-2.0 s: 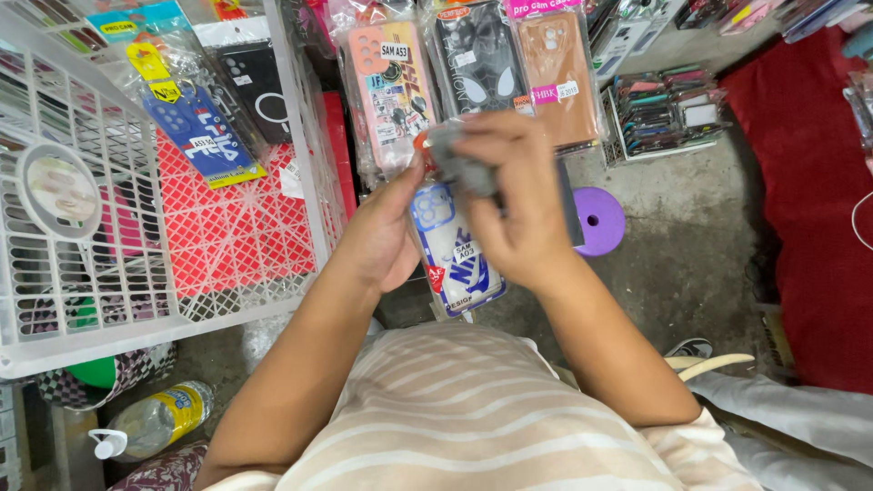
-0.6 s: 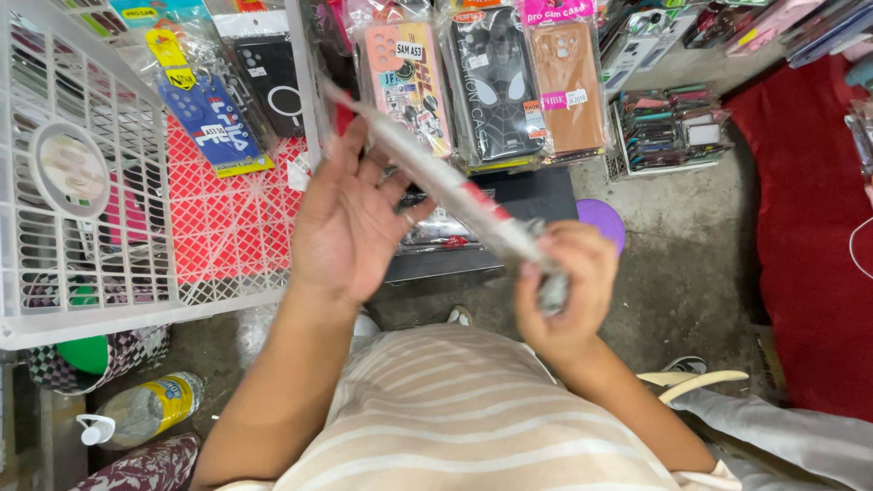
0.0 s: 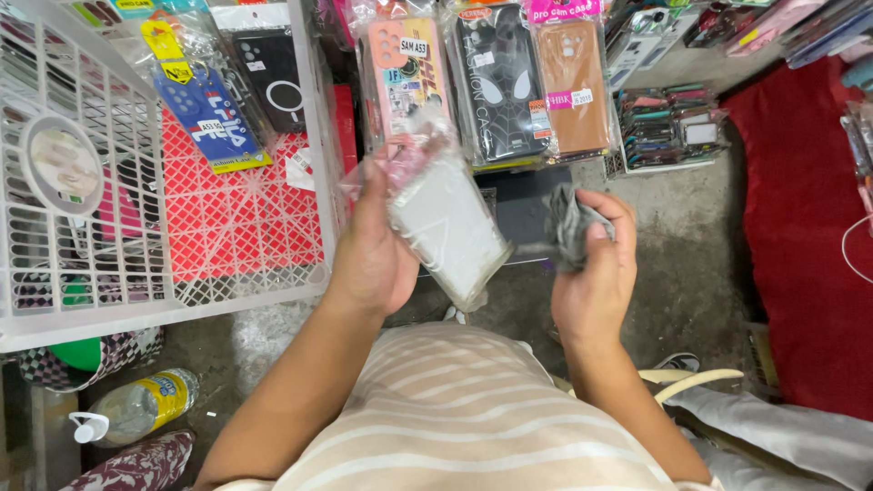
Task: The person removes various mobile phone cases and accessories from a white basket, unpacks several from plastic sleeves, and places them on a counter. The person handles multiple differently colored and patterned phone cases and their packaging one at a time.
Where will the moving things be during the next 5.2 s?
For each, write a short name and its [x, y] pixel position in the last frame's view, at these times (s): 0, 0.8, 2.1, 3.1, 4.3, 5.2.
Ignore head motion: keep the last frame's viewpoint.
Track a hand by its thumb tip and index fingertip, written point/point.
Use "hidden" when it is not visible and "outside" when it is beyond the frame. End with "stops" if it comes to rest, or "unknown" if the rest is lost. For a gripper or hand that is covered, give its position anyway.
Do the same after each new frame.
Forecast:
grey wiping cloth: [570, 226] [472, 169] [462, 179] [527, 342] [523, 282] [516, 273]
packaged white and blue Nike phone case: [443, 222] [444, 242] [451, 253] [405, 212] [454, 233] [388, 206]
left hand: [367, 163]/[418, 132] [395, 174]/[442, 160] [383, 133]/[444, 130] [291, 141]/[351, 113] [395, 251]/[389, 235] [393, 285]/[415, 263]
right hand: [594, 227]/[585, 195] [480, 217]/[465, 192] [458, 243]/[431, 220] [504, 323]/[484, 301] [515, 243]/[506, 245] [503, 249]/[497, 242]

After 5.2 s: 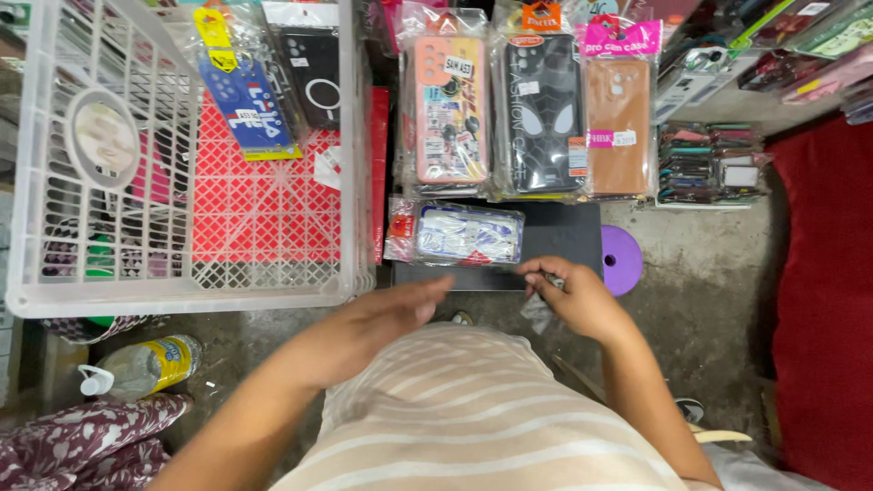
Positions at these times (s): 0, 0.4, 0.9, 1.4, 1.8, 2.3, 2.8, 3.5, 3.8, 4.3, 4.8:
grey wiping cloth: [540, 306] [381, 217] [193, 20] [223, 74] [210, 67] [43, 14] [312, 241] [473, 265] [516, 271] [570, 279] [555, 311]
packaged blue Fila phone case: [245, 93] [245, 93] [245, 93] [243, 87] [237, 80] [159, 46] [336, 221] [456, 306] [473, 316] [490, 290] [488, 268]
left hand: [420, 312]/[442, 288] outside outside outside outside outside outside/[217, 115] [448, 265]/[500, 236] [464, 256]/[519, 237] [455, 227]/[533, 220] [490, 263]/[518, 232]
right hand: [531, 279]/[524, 270] [342, 193]/[353, 192] outside [196, 38]/[229, 19] [184, 41]/[199, 37] outside [253, 208]/[248, 171] [445, 293]/[434, 254] [504, 265]/[507, 227] [571, 243]/[571, 223] [540, 280]/[538, 276]

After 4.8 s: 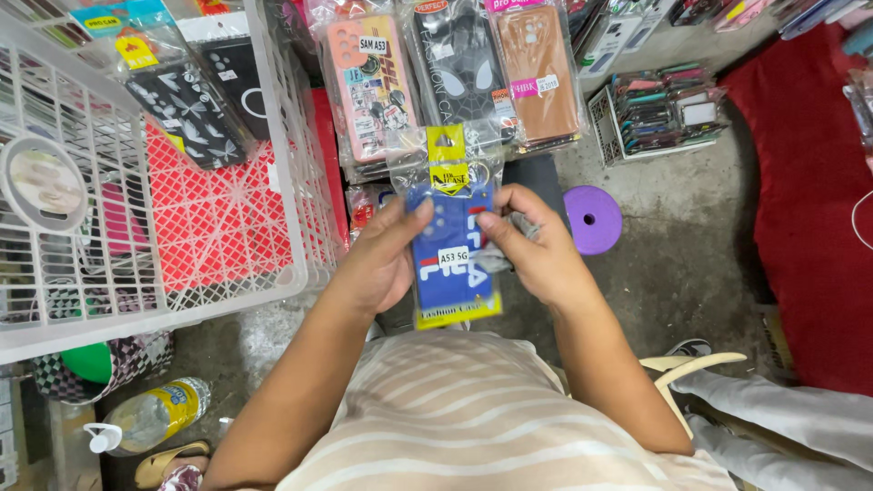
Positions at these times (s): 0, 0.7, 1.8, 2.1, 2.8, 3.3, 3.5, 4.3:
grey wiping cloth: [502, 248] [417, 215] [597, 253] [552, 277] [393, 265] [437, 223] [479, 186] [433, 221]
packaged blue Fila phone case: [453, 239] [428, 228] [487, 218] [476, 229] [464, 223] [444, 286] [452, 275] [455, 269]
left hand: [424, 208]/[450, 179] [377, 179]/[418, 171] [400, 211]/[415, 169] [433, 227]/[424, 176] [469, 267]/[479, 195] [449, 281]/[462, 227] [448, 283]/[460, 215] [409, 196]/[445, 173]
right hand: [481, 221]/[481, 220] [443, 262]/[405, 241] [587, 241]/[604, 225] [559, 246]/[560, 238] [421, 289]/[409, 283] [437, 264]/[430, 250] [471, 227]/[467, 219] [436, 247]/[444, 195]

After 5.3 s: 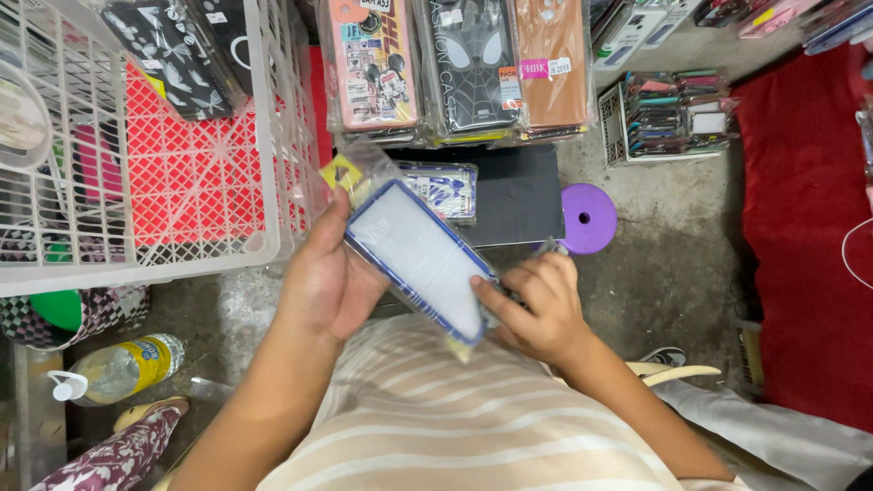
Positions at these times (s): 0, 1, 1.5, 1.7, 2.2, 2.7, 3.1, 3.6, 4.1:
grey wiping cloth: [543, 254] [491, 203] [507, 201] [497, 206] [147, 52] outside outside [97, 8] outside
packaged blue Fila phone case: [412, 256] [423, 193] [396, 181] stops
packaged black butterfly phone case: [170, 57] [170, 57] [170, 57] [170, 57] [170, 57] [170, 57] [180, 39] [150, 21] outside
left hand: [334, 191]/[385, 180] [376, 211]/[352, 179] [379, 216]/[347, 181] [332, 271]/[365, 209] outside outside outside outside outside
right hand: [492, 317]/[480, 285] [470, 203]/[479, 195] [490, 194]/[506, 186] [486, 204]/[491, 188] [119, 41]/[102, 24] outside outside outside outside

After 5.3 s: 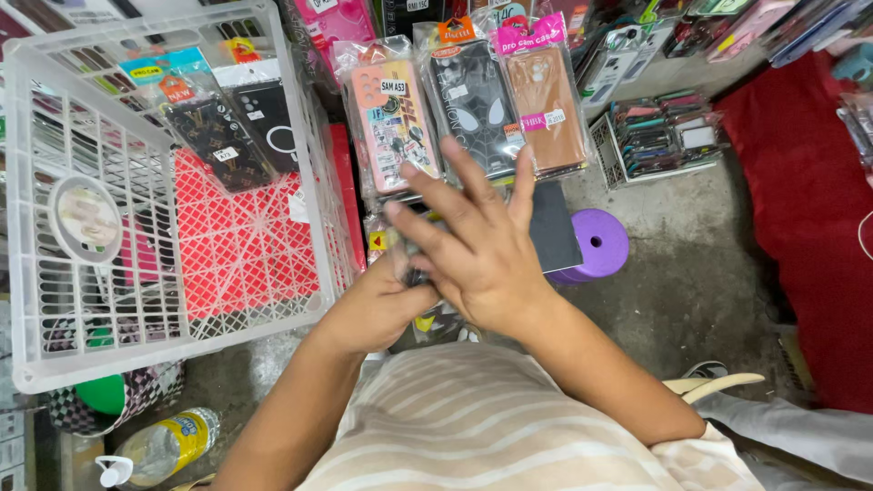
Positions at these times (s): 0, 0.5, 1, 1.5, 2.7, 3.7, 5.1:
grey wiping cloth: [409, 262] [442, 221] [479, 177] [404, 235] [562, 256] [414, 273] [427, 230]
packaged black butterfly phone case: [439, 311] [443, 287] [456, 268] [437, 252] [476, 192] [448, 291] [451, 274]
left hand: [442, 289]/[457, 219] [447, 291]/[460, 212] [411, 188]/[456, 182] [375, 161]/[432, 165] [315, 173]/[352, 137] [456, 279]/[464, 215] [404, 194]/[443, 181]
right hand: [411, 261]/[387, 215] [470, 190]/[463, 152] [506, 188]/[501, 147] [458, 264]/[412, 246] [545, 252]/[584, 228] [469, 275]/[425, 229] [462, 226]/[429, 203]

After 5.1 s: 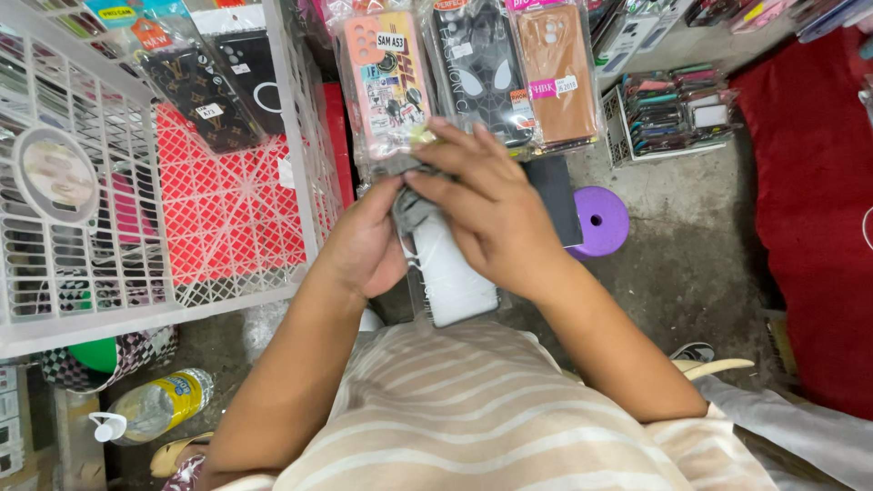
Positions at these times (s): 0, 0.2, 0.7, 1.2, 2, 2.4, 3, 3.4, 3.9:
grey wiping cloth: [417, 205] [405, 211] [415, 286] [438, 315] [548, 269] [531, 256] [503, 228] [530, 218] [366, 215]
packaged black butterfly phone case: [447, 252] [439, 248] [418, 210] [402, 218] [466, 239] [454, 243] [438, 221] [430, 219] [430, 219]
left hand: [396, 165]/[440, 153] [383, 157]/[432, 147] [348, 143]/[398, 130] [321, 149]/[370, 130] [399, 244]/[380, 218] [403, 267]/[397, 258] [388, 261]/[358, 240] [376, 271]/[383, 247] outside/[60, 36]
right hand: [455, 202]/[420, 174] [442, 220]/[400, 195] [436, 305]/[407, 282] [457, 315]/[433, 300] [530, 262]/[529, 245] [512, 251]/[511, 245] [486, 229]/[496, 236] [518, 213]/[529, 223] [346, 205]/[345, 206]

